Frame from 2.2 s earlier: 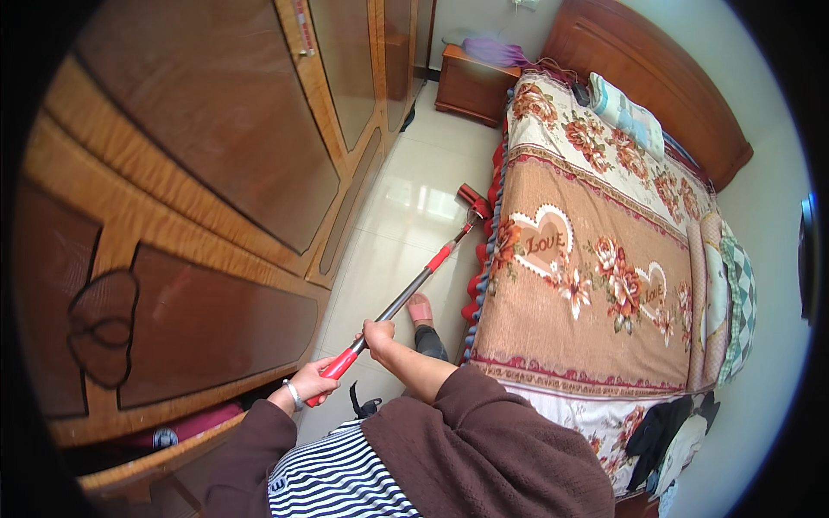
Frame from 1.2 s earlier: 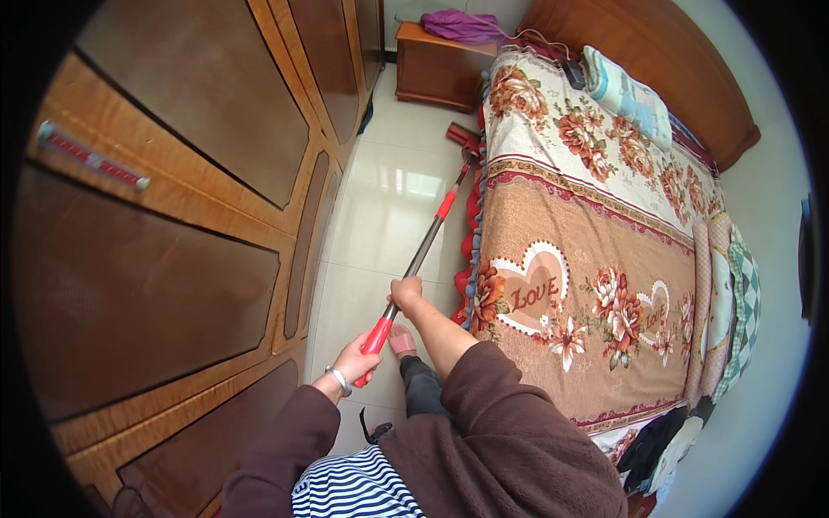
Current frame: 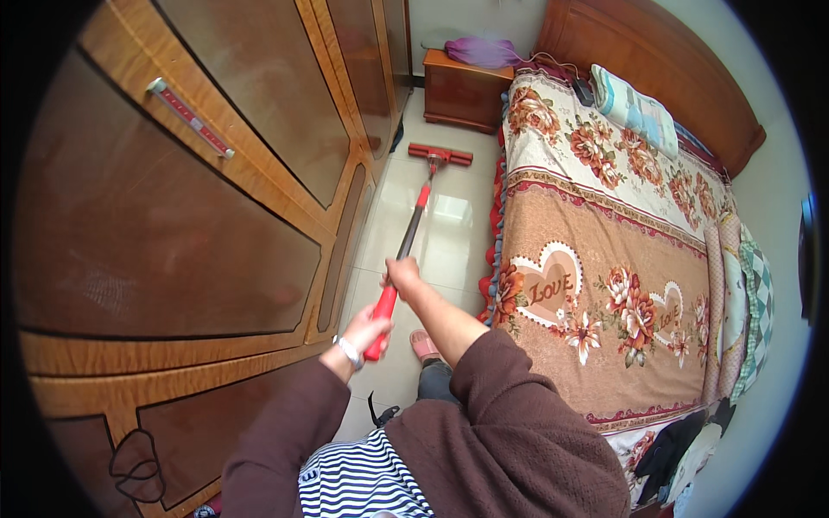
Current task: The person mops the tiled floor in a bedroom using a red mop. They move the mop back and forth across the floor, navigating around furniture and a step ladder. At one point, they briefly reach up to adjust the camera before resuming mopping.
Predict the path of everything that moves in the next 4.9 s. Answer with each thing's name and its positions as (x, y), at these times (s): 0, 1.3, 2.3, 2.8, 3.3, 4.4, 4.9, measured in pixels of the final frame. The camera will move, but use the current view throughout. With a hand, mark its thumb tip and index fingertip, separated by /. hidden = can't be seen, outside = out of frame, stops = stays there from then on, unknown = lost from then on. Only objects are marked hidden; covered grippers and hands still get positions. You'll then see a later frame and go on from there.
red sponge mop: (418, 211) (409, 321) (444, 73) (435, 19) outside outside outside
left hand: (392, 325)/(389, 311) (376, 455)/(373, 424) (458, 48)/(450, 42) outside outside outside unknown
right hand: (386, 262)/(389, 268) (372, 359)/(372, 363) (428, 62)/(419, 58) (440, 17)/(429, 32) outside/(441, 2) unknown

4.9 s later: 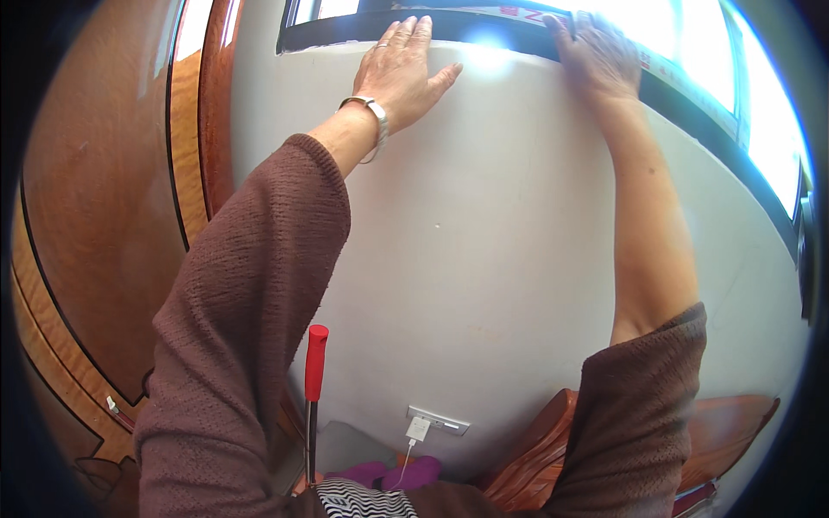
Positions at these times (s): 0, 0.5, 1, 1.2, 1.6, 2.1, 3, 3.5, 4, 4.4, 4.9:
red sponge mop: (311, 447) (311, 447) (311, 447) (306, 447) (271, 473) (244, 516) outside outside outside outside outside
sliding window pane: (661, 32) (723, 71) hidden hidden hidden hidden hidden hidden hidden hidden hidden
left hand: (453, 69)/(422, 20) (445, 95)/(410, 43) (382, 316)/(377, 259) (334, 347)/(320, 323) (279, 408)/(270, 396) (219, 516)/(210, 515) unknown
right hand: (555, 25)/(577, 23) (651, 60)/(672, 74) (399, 313)/(419, 274) (337, 340)/(333, 331) (284, 419)/(271, 409) (260, 514)/outside outside unknown

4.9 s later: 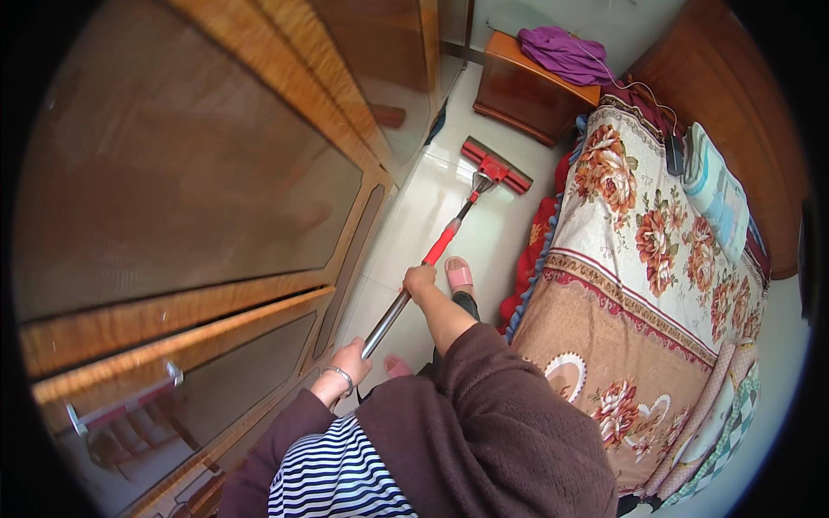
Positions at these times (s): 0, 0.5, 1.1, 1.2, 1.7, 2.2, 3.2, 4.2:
red sponge mop: (424, 267) (373, 359) (407, 263) (399, 278) (356, 392) (407, 342) (374, 410) (365, 418)
left hand: (370, 360)/(359, 352) (314, 456)/(308, 449) (354, 355)/(354, 336) (348, 373)/(349, 351) (314, 485)/(313, 475) (350, 435)/(353, 415) (329, 486)/(326, 477) (333, 499)/(331, 478)
right hand: (412, 269)/(421, 265) (356, 366)/(361, 365) (395, 265)/(404, 261) (388, 283)/(398, 276) (340, 399)/(344, 398) (394, 345)/(398, 346) (373, 403)/(360, 405) (358, 437)/(368, 427)

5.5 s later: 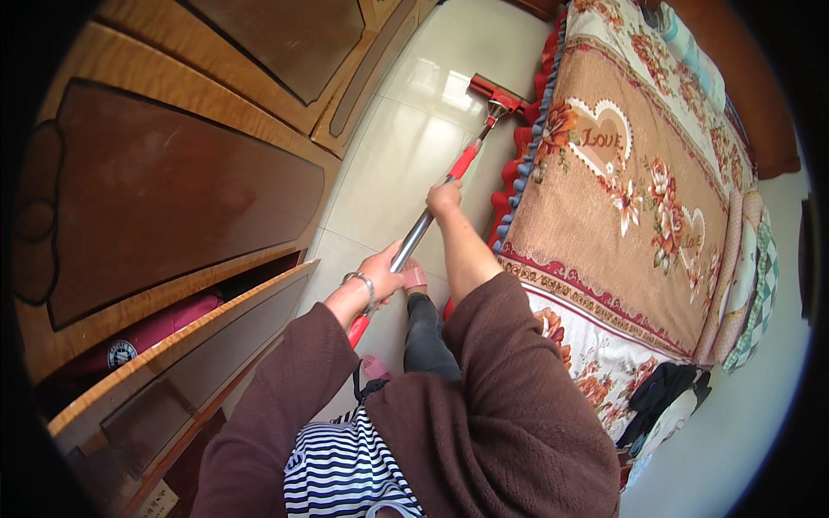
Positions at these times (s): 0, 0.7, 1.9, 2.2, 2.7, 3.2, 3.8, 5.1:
red sponge mop: (448, 181) (373, 334) (338, 346) (319, 416) (355, 391) (341, 407) (277, 469) (401, 515)
left hand: (398, 281)/(403, 242) (319, 427)/(320, 403) (314, 443)/(310, 415) (303, 493)/(299, 472) (322, 465)/(323, 442) (307, 470)/(310, 455) (254, 515)/(252, 503) outside
right hand: (438, 186)/(458, 183) (365, 353)/(372, 337) (347, 363)/(346, 344) (314, 415)/(321, 407) (351, 378)/(364, 372) (333, 393)/(347, 389) (271, 460)/(278, 457) (402, 479)/(395, 479)

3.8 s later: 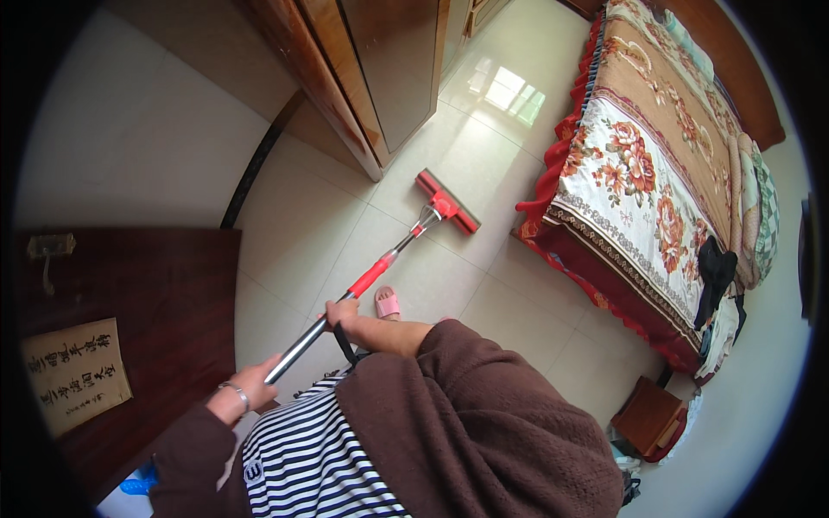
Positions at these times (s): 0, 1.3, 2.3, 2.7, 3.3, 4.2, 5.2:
red sponge mop: (347, 298) (538, 365) (545, 336) (560, 360) (552, 375) (550, 385) (644, 399)
left hand: (274, 387)/(280, 358) (436, 384)/(439, 361) (448, 336)/(449, 317) (477, 356)/(483, 339) (467, 374)/(477, 353) (453, 360)/(486, 343) (611, 396)/(621, 387)
right hand: (330, 301)/(339, 303) (521, 328)/(510, 330) (507, 297)/(504, 297) (509, 316)/(506, 314) (500, 318)/(498, 316) (484, 316)/(481, 312) (619, 378)/(611, 374)

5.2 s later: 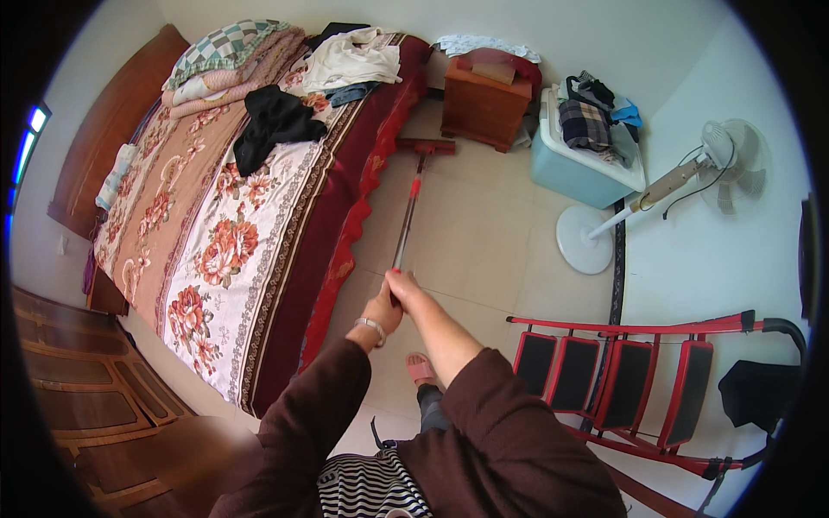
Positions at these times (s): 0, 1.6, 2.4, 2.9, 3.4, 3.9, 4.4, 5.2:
red sponge mop: (409, 211) (455, 231) (433, 310) (487, 235) (429, 358) (439, 331) (469, 299) (443, 351)
left hand: (397, 302)/(388, 280) (427, 341)/(426, 301) (370, 436)/(367, 400) (461, 339)/(455, 303) (345, 480)/(344, 440) (350, 451)/(350, 414) (394, 412)/(390, 375) (296, 374)/(292, 371)
right hand: (385, 274)/(388, 280) (432, 286)/(444, 281) (389, 351)/(390, 355) (461, 281)/(472, 280) (386, 377)/(386, 381) (394, 357)/(398, 358) (433, 323)/(432, 327) (390, 330)/(390, 333)

